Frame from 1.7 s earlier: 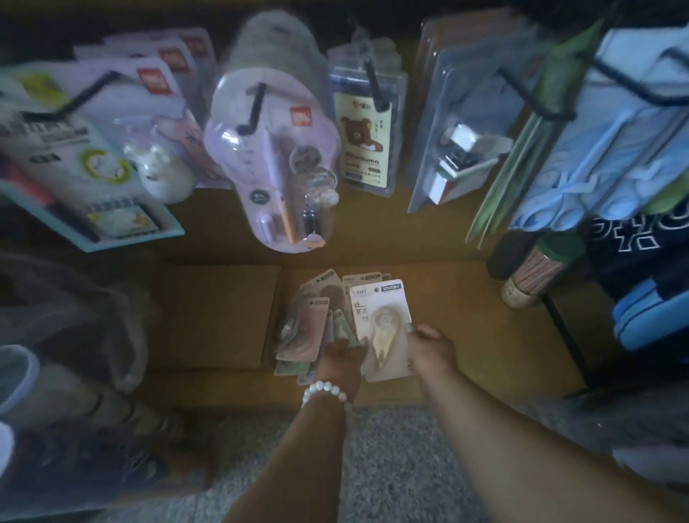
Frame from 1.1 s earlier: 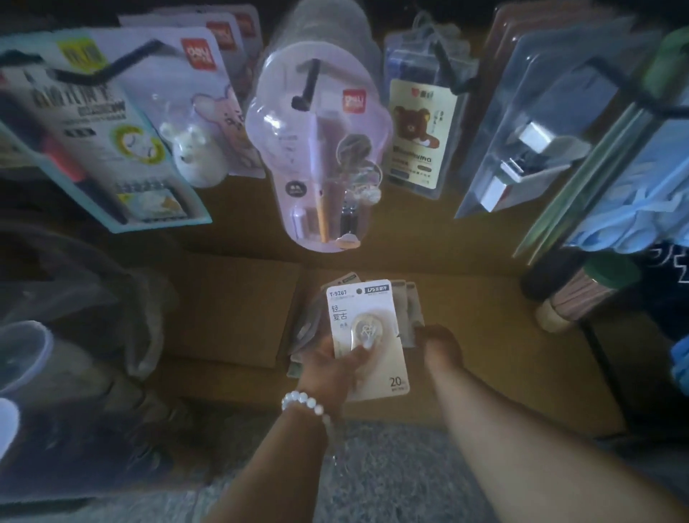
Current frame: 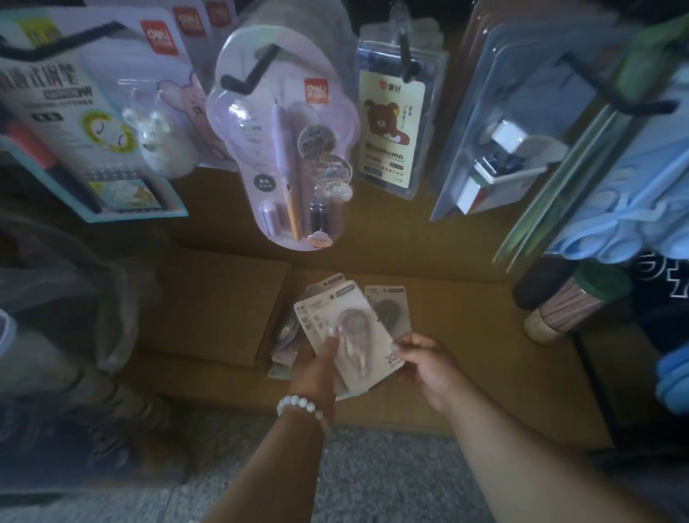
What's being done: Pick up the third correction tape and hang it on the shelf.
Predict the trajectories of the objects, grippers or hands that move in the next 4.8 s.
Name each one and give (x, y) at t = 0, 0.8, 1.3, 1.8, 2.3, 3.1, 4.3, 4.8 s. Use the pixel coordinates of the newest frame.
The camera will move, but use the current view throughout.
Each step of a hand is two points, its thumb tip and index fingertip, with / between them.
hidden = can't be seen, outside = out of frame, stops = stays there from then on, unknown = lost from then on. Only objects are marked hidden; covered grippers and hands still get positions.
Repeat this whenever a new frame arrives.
yellow correction tape on white card: (313, 327) hidden hidden hidden (280, 384) hidden hidden hidden
pink correction tape on white card: (353, 340) (332, 366) (334, 374) (338, 353) (306, 392) hidden hidden hidden
blue correction tape on white card: (389, 311) (386, 311) (395, 325) (374, 323) (388, 440) hidden hidden hidden
left hand: (339, 326)/(337, 327) (336, 361)/(326, 351) (337, 372)/(328, 362) (343, 344)/(334, 338) (371, 421)/(343, 382) unknown
right hand: (390, 353)/(392, 351) (375, 347)/(379, 324) (403, 339)/(423, 333) (375, 329)/(396, 320) (356, 439)/(386, 392) unknown

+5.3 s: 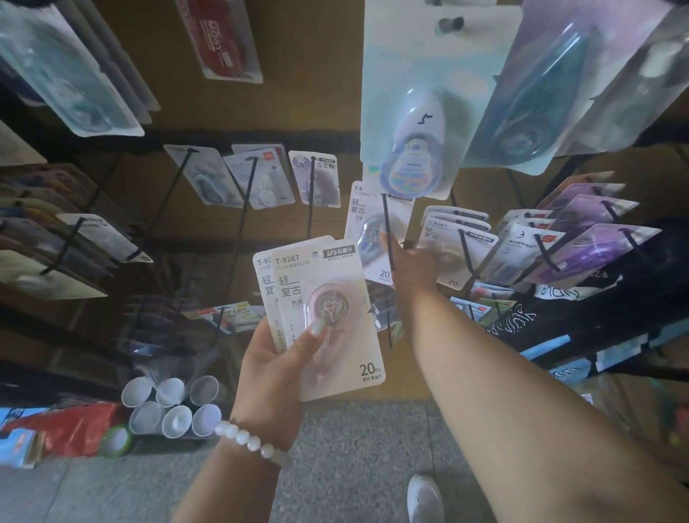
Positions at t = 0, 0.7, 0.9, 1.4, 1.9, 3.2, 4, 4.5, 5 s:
yellow correction tape on white card: (268, 297) (307, 305) (312, 314) (300, 331) (315, 330) (389, 320) (382, 272) (383, 252) (383, 235)
pink correction tape on white card: (326, 321) (366, 334) (378, 346) (398, 324) (384, 278) (380, 210) stops
blue correction tape on white card: (377, 232) (392, 218) stops
left hand: (333, 328)/(326, 297) (369, 346)/(352, 315) (312, 323)/(336, 318) (273, 325)/(294, 318) (290, 324)/(313, 316) (359, 303)/(373, 321) (357, 259)/(366, 290) (359, 241)/(365, 272) (346, 265)/(347, 277)
right hand: (386, 230)/(394, 258) (376, 309)/(381, 318) (396, 324)/(390, 324) (413, 308)/(415, 305) (398, 264)/(402, 269) (418, 284)/(414, 300) (406, 240)/(410, 267) (409, 224)/(404, 262) (405, 264)/(397, 291)

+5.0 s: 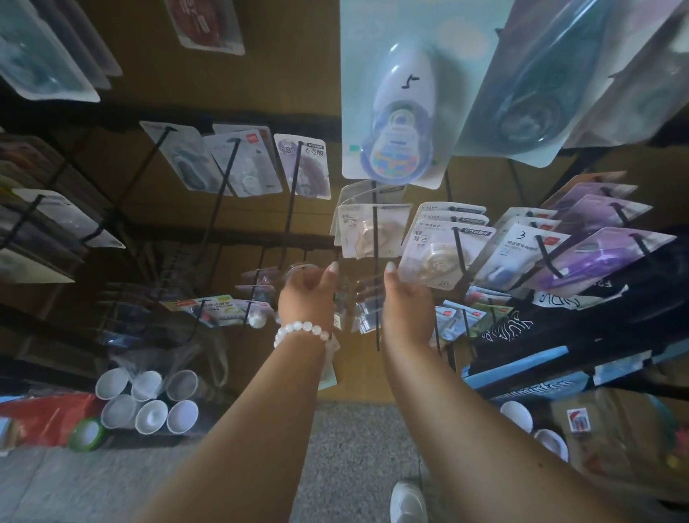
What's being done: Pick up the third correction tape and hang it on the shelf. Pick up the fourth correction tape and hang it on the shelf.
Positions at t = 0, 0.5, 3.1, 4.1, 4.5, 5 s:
pink correction tape on white card: hidden hidden (357, 337) (332, 378) (345, 342) (380, 279)
left hand: (331, 260)/(332, 273) (286, 354)/(290, 367) (321, 358)/(318, 354) (319, 379)/(322, 386) (316, 354)/(321, 374) (337, 305)/(336, 301)
right hand: (394, 262)/(384, 291) (348, 347)/(350, 357) (358, 340)/(356, 330) (329, 390)/(326, 378) (335, 377)/(344, 360) (375, 342)/(382, 318)

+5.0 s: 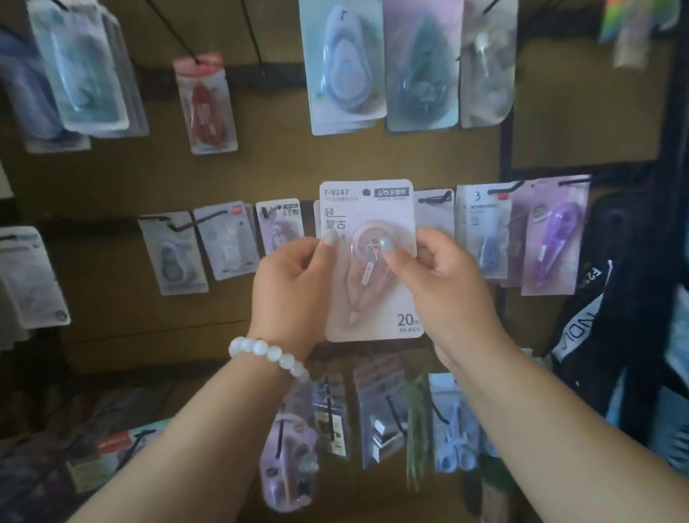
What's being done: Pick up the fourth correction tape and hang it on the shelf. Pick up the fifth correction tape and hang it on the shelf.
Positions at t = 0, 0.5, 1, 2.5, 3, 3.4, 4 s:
pink correction tape on white card: (370, 260) (368, 266) (356, 257) (364, 266) stops
left hand: (327, 229)/(328, 269) (325, 236)/(327, 275) (325, 233)/(323, 278) outside outside outside outside
right hand: (377, 235)/(380, 245) (378, 236)/(377, 231) (371, 235)/(388, 226) (369, 518)/outside outside outside outside

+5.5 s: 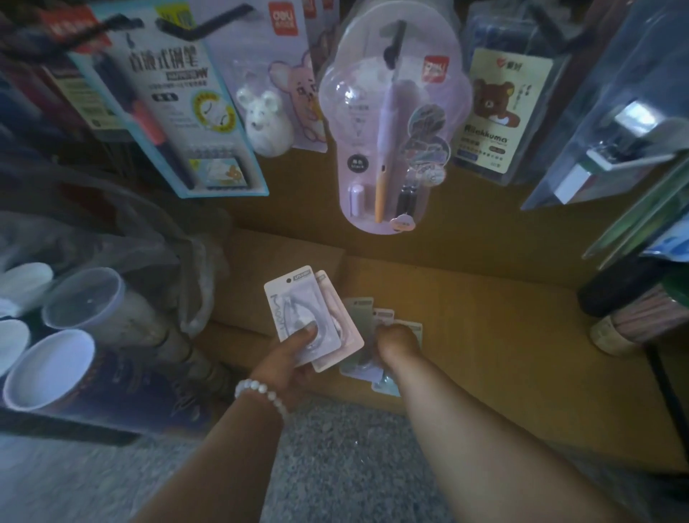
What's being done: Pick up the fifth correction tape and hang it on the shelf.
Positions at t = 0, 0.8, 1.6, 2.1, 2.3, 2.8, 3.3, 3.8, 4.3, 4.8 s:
green Moon correction tape pack: (358, 332) (378, 285) hidden hidden hidden hidden hidden hidden hidden hidden
right hand: (377, 327)/(372, 338) (403, 307)/(398, 308) (384, 312)/(331, 331) unknown

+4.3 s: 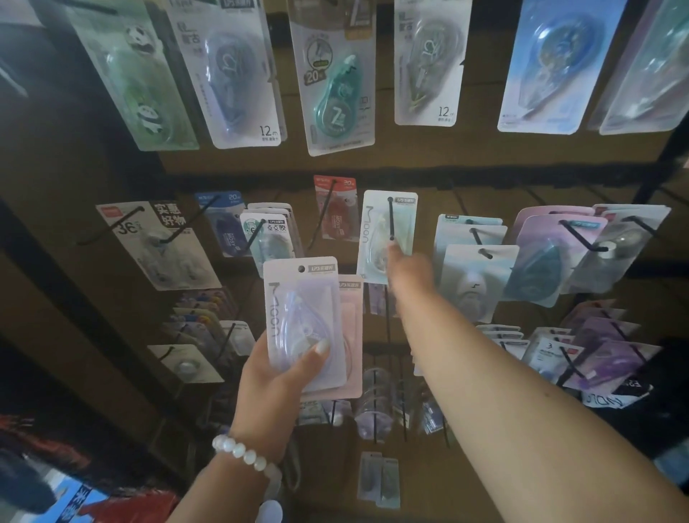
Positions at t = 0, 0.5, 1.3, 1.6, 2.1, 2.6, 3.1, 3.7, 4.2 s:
green Moon correction tape pack: (388, 237) (392, 194) stops
pink Moon correction tape pack: (349, 340) (397, 338) (389, 274) (388, 251) (410, 220) stops
purple Moon correction tape pack: (305, 325) (333, 318) (318, 308) (323, 306) (340, 307) (390, 297) (388, 291) (390, 294) (387, 259)
left hand: (329, 351)/(315, 316) (353, 346)/(349, 317) (329, 325)/(328, 305) (337, 321)/(332, 302) (357, 320)/(356, 307) (358, 270)/(377, 287) (358, 263)/(372, 285) (357, 265)/(373, 278) (368, 243)/(365, 252)
right hand: (391, 235)/(399, 259) (387, 288)/(385, 295) (410, 235)/(406, 242) (410, 224)/(410, 221) (396, 254)/(393, 260) (418, 268)/(421, 270) (416, 262)/(414, 263) (416, 267)/(419, 272) (417, 236)/(418, 242)

